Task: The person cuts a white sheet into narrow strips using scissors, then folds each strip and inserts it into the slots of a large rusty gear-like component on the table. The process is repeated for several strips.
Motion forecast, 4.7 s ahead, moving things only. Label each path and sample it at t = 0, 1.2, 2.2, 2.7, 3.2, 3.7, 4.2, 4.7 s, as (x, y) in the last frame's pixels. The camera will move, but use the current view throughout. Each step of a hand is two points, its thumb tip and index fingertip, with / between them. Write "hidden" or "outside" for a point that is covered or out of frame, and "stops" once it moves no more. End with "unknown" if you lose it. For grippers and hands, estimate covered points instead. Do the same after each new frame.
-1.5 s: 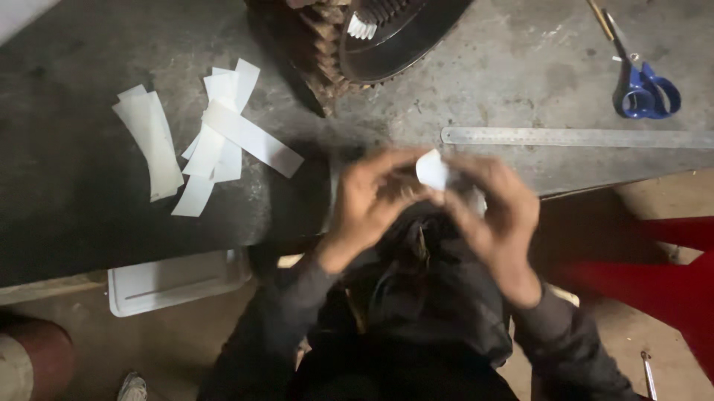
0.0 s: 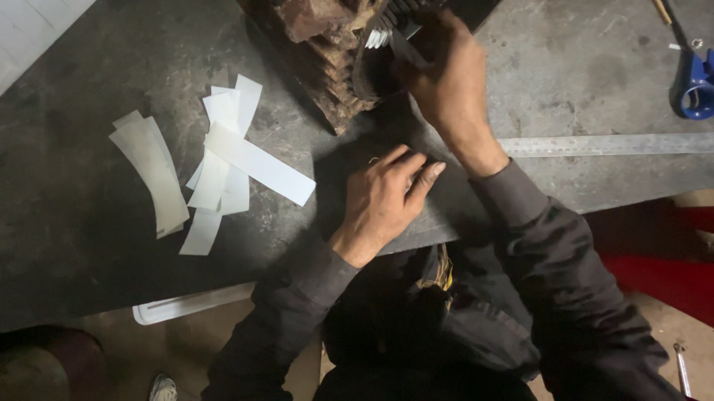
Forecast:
folded white strip: (411, 52) (405, 42) (410, 52) (399, 42) (395, 40) (389, 41) (390, 38) (386, 42)
right hand: (399, 61)/(422, 17) (404, 49)/(414, 35) (404, 77)/(431, 68) (396, 51)/(406, 34) (404, 53)/(409, 36) (399, 46)/(404, 33) (395, 49)/(404, 40) (392, 47)/(398, 40)

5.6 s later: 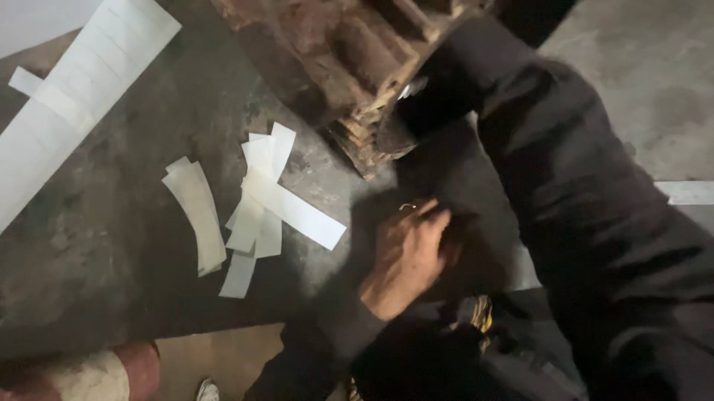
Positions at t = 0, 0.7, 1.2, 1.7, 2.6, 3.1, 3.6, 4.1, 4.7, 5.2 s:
white paper strip: (296, 212) (296, 212) (296, 212) (296, 212) (420, 309) (543, 380) (523, 396) (517, 388) (522, 390) (522, 396)
left hand: (459, 231)/(448, 215) (459, 237)/(443, 228) (479, 218)/(469, 217) (471, 219)/(463, 211) (412, 289)/(421, 270) (535, 330)/(534, 310) (530, 338)/(530, 314) (523, 339)/(533, 325) (531, 344)/(531, 327) (529, 343)/(528, 326)

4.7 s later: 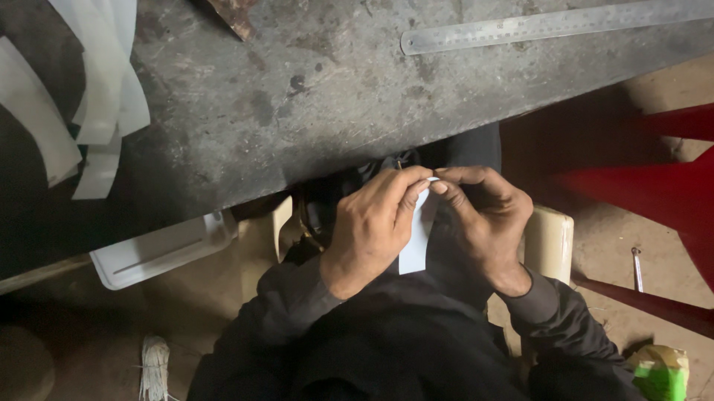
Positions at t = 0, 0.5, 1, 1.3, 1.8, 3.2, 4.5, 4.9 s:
right hand: (437, 184)/(442, 172) (439, 187)/(441, 174) (435, 186)/(440, 178) (439, 192)/(442, 176) (445, 188)/(452, 182) (435, 199)/(439, 183) (445, 191)/(449, 179) (446, 191)/(449, 180)

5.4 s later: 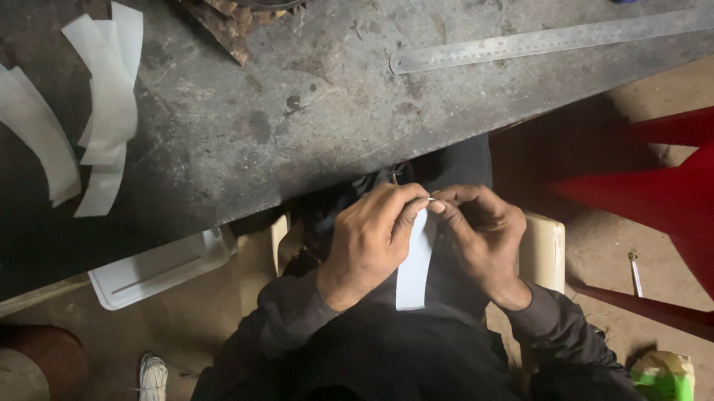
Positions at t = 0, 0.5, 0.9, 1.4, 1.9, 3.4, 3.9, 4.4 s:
white paper strip: (415, 255) (410, 246) (421, 253) (295, 153) (332, 137) (337, 129) (339, 138) (343, 136)
long steel ruler: (554, 40) (554, 40) (554, 40) (554, 40) (585, 29) (583, 75) (541, 88) (548, 100)
left hand: (424, 203)/(421, 192) (417, 199)/(412, 190) (410, 204)/(410, 198) (340, 190)/(337, 165) (427, 186)/(390, 138) (433, 192)/(398, 127) (431, 196)/(392, 135) (433, 200)/(394, 135)
right hand: (436, 204)/(439, 196) (433, 203)/(434, 191) (442, 199)/(439, 194) (463, 107)/(465, 88) (436, 53)/(438, 38) (416, 100)/(413, 87) (423, 126)/(415, 114) (430, 144)/(414, 127)

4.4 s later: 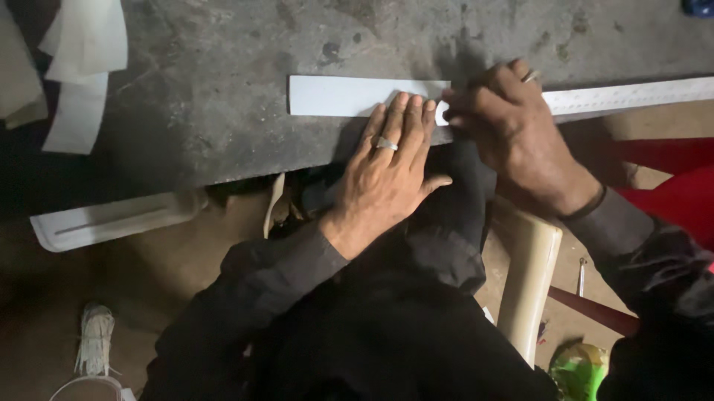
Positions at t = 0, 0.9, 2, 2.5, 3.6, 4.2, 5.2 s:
white paper strip: (369, 96) (447, 239) (434, 207) (428, 230) (446, 200) (434, 245) (306, 151)
long steel ruler: (614, 97) (691, 58) stops
left hand: (452, 181)/(427, 105) (463, 310)/(462, 301) (431, 212)/(431, 207) (433, 210)/(424, 200) (438, 221)/(430, 214) (371, 187)/(396, 121) (427, 149)/(418, 133)
right hand: (460, 122)/(451, 100) (445, 198)/(432, 144) (440, 219)/(437, 209) (440, 220)/(442, 201) (464, 206)/(472, 189) (445, 207)/(443, 195) (473, 153)/(479, 132)

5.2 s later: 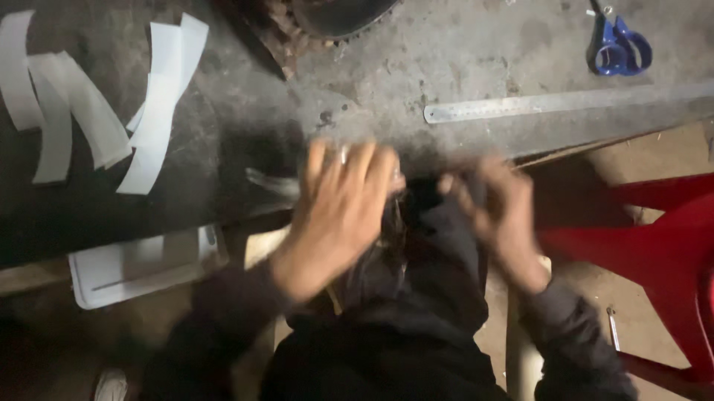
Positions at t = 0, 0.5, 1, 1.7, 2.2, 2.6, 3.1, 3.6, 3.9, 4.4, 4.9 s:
white paper strip: (307, 187) (344, 144) (352, 146) (355, 167) (353, 154) (352, 163) (351, 153) (421, 255) (421, 240) (436, 212) (428, 210)
long steel ruler: (572, 102) (609, 90) (547, 105) (544, 97) (551, 95) (536, 110) (563, 104) (575, 91) stops
left hand: (400, 181)/(392, 170) (412, 141)/(404, 127) (436, 193)/(406, 144) (435, 202)/(409, 156) (423, 194)/(403, 146) (416, 203)/(399, 155) (422, 196)/(400, 146) (423, 198)/(426, 180) (422, 197)/(427, 178) (433, 214)/(420, 167) (418, 224)/(425, 191)
right hand: (443, 186)/(445, 169) (474, 103)/(473, 87) (425, 143)/(433, 131) (426, 146)/(422, 128) (421, 138)/(423, 121) (426, 161)/(414, 141) (428, 142)/(427, 123) (444, 204)/(444, 189) (445, 196)/(443, 189) (453, 199)/(459, 193) (422, 219)/(449, 185)

